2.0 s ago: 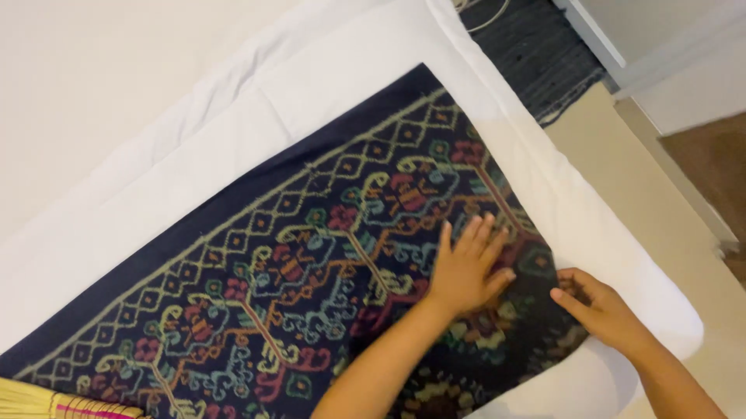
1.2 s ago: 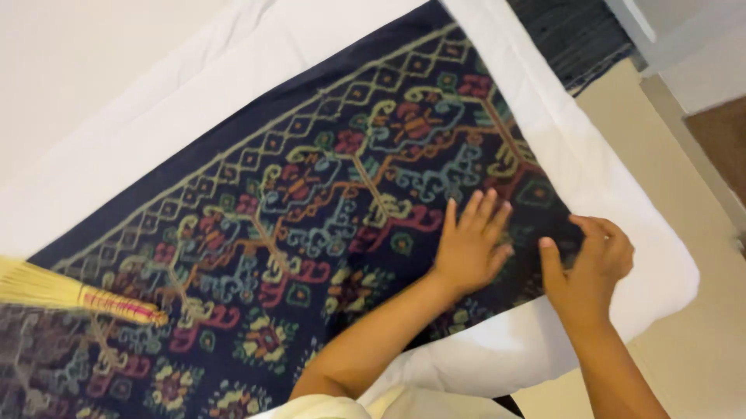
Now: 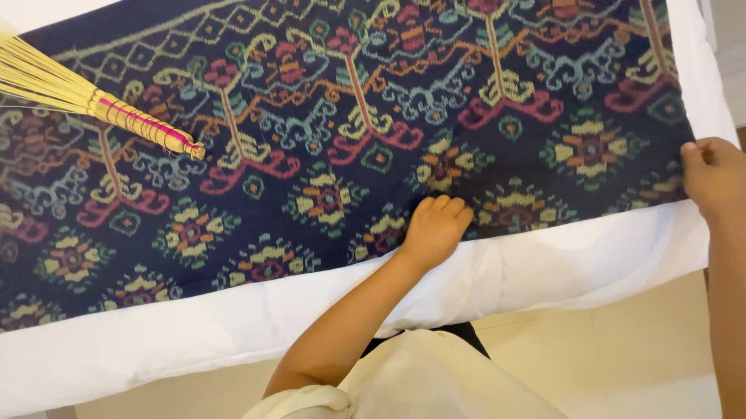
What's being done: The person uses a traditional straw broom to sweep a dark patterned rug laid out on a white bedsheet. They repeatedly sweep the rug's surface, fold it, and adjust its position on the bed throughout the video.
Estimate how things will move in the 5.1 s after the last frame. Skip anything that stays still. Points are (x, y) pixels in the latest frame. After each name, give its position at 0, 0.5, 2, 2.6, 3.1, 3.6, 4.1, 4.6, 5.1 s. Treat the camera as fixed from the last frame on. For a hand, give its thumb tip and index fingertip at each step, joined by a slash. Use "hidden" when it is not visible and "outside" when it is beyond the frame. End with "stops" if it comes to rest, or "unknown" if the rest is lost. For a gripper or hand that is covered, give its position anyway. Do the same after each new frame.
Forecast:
dark patterned rug: (315, 140) (315, 139) (429, 101) (429, 101) (416, 99) (429, 88) (255, 154) stops
left hand: (466, 221)/(466, 217) (479, 232)/(483, 224) (489, 190)/(466, 147) (485, 212)/(467, 165) (487, 202)/(465, 156) (571, 230)/(572, 185) (554, 229)/(560, 176) (555, 242)/(564, 187) (554, 278)/(567, 238)
right hand: (698, 147)/(698, 150) (711, 130)/(701, 153) (498, 105)/(506, 60) (564, 3)/outside outside outside (603, 110)/(619, 76) (582, 178)/(596, 145) (555, 185)/(586, 149)

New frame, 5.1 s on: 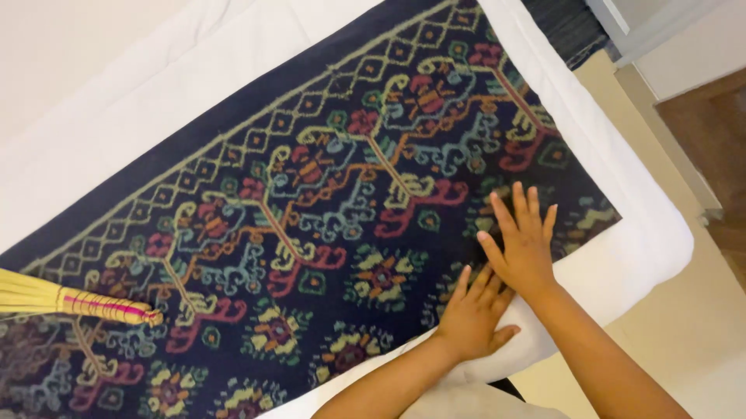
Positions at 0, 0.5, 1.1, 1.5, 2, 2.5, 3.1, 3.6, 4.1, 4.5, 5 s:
yellow straw broom: (52, 298) (52, 298) (52, 298) (52, 298) (52, 298) (52, 298) (52, 298) (57, 232) (129, 214) (188, 200) (572, 97)
left hand: (515, 328)/(514, 281) (399, 346)/(382, 301) (296, 396)/(274, 358) outside/(200, 414) outside outside outside (83, 395)/(24, 402) (148, 344)/(86, 349) (309, 289)/(264, 252) (313, 292)/(262, 258)
right hand: (485, 234)/(499, 194) (457, 236)/(466, 199) (362, 370)/(336, 329) (361, 369)/(316, 354) (356, 373)/(314, 354) (382, 344)/(351, 324) (384, 317)/(373, 317) (196, 253)/(174, 227) (440, 126)/(435, 103) (322, 251)/(310, 226) (584, 127)/(569, 127)

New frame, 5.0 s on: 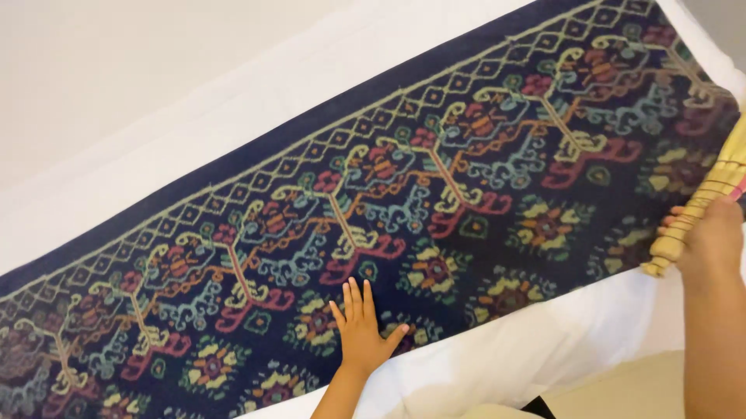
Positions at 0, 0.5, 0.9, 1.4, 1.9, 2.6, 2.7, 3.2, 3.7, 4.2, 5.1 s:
yellow straw broom: (725, 169) (698, 150) outside outside outside (665, 115) (617, 103) (518, 97) (336, 128) (414, 157) (486, 216)
left hand: (409, 323)/(367, 282) (487, 298)/(469, 249) (485, 300)/(466, 253) (504, 273)/(485, 227) (507, 260)/(493, 212) (498, 227)/(484, 178) (500, 223)/(485, 175) (290, 243)/(259, 229) (278, 264)/(244, 255) (273, 261)/(237, 252) (469, 289)/(436, 251)
right hand: (727, 198)/(705, 195) (698, 245)/(682, 241) outside outside (692, 139)/(668, 137) (682, 127)/(655, 124) (654, 130)/(631, 122) (553, 173)/(547, 164) (400, 214)/(405, 181) (500, 230)/(493, 214) (602, 308)/(595, 275)

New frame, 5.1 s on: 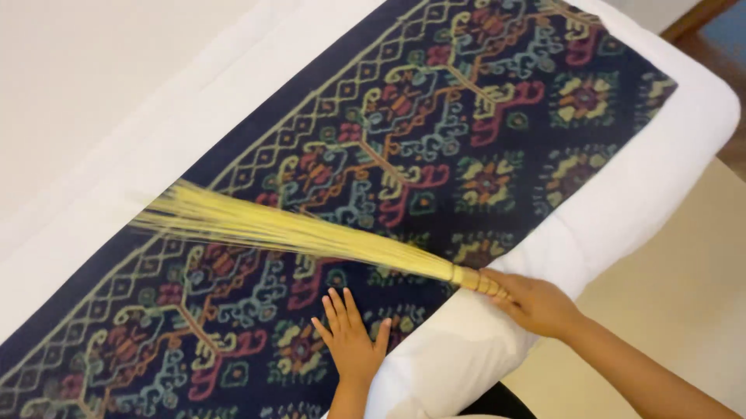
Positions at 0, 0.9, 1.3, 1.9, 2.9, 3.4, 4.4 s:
yellow straw broom: (373, 247) (679, 121) (732, 102) (698, 92) (368, 175) outside (160, 250)
left hand: (387, 319)/(343, 292) (388, 331)/(350, 301) (391, 328)/(353, 298) (407, 314)/(367, 281) outside outside outside
right hand: (502, 301)/(489, 271) (745, 251)/outside outside (639, 210)/(646, 191) (381, 247)/(381, 230) outside (244, 305)/(234, 284)

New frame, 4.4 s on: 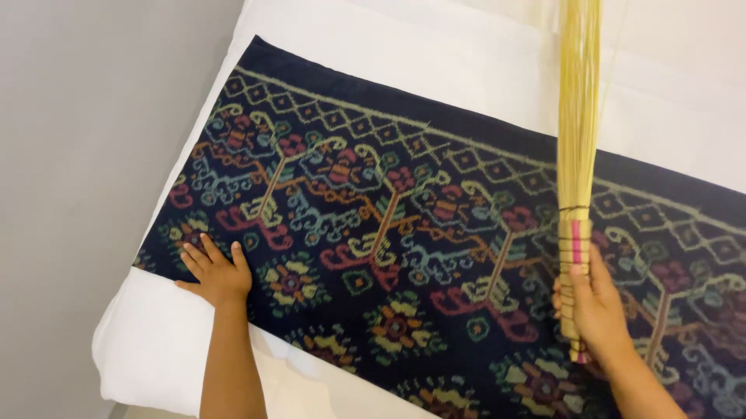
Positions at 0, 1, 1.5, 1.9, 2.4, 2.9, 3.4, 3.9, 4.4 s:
yellow straw broom: (577, 157) outside (674, 297) outside outside outside outside outside (725, 284)
left hand: (233, 245)/(200, 238) (470, 262)/(458, 224) (534, 345)/(534, 296) (516, 329)/(506, 280) (648, 412)/(659, 356) outside/(703, 376) outside/(692, 368) (694, 418)/(717, 362) (621, 336)/(635, 295)
right hand: (573, 274)/(574, 244) outside outside outside outside outside outside outside (699, 406)/(743, 389)

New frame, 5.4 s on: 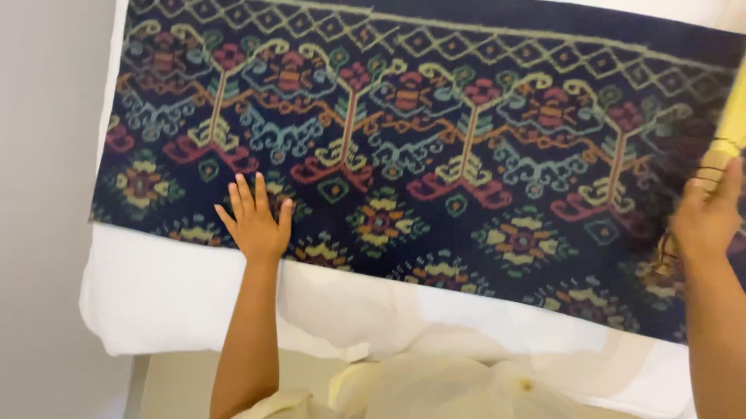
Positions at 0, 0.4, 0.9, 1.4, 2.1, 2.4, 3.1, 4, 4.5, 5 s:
yellow straw broom: (723, 145) (321, 226) (266, 223) (344, 180) (321, 226) (307, 378) (335, 275) (482, 176) (610, 184) (400, 324)
left hand: (289, 200)/(257, 175) (200, 226)/(165, 213) (189, 256)/(155, 252) (261, 303)/(262, 305) (272, 317)/(294, 314) (271, 298)/(282, 304) (332, 320)/(353, 301) (357, 294)/(382, 295) (356, 283)/(380, 284) (367, 293)/(375, 295)
right hand: (694, 188)/(723, 163) (429, 303)/(422, 269) (365, 292)/(350, 260) (423, 284)/(404, 228) (420, 316)/(402, 272) (457, 394)/(422, 356) (476, 368)/(446, 316) (502, 316)/(510, 259) (561, 321)/(589, 276) (549, 355)/(551, 376)

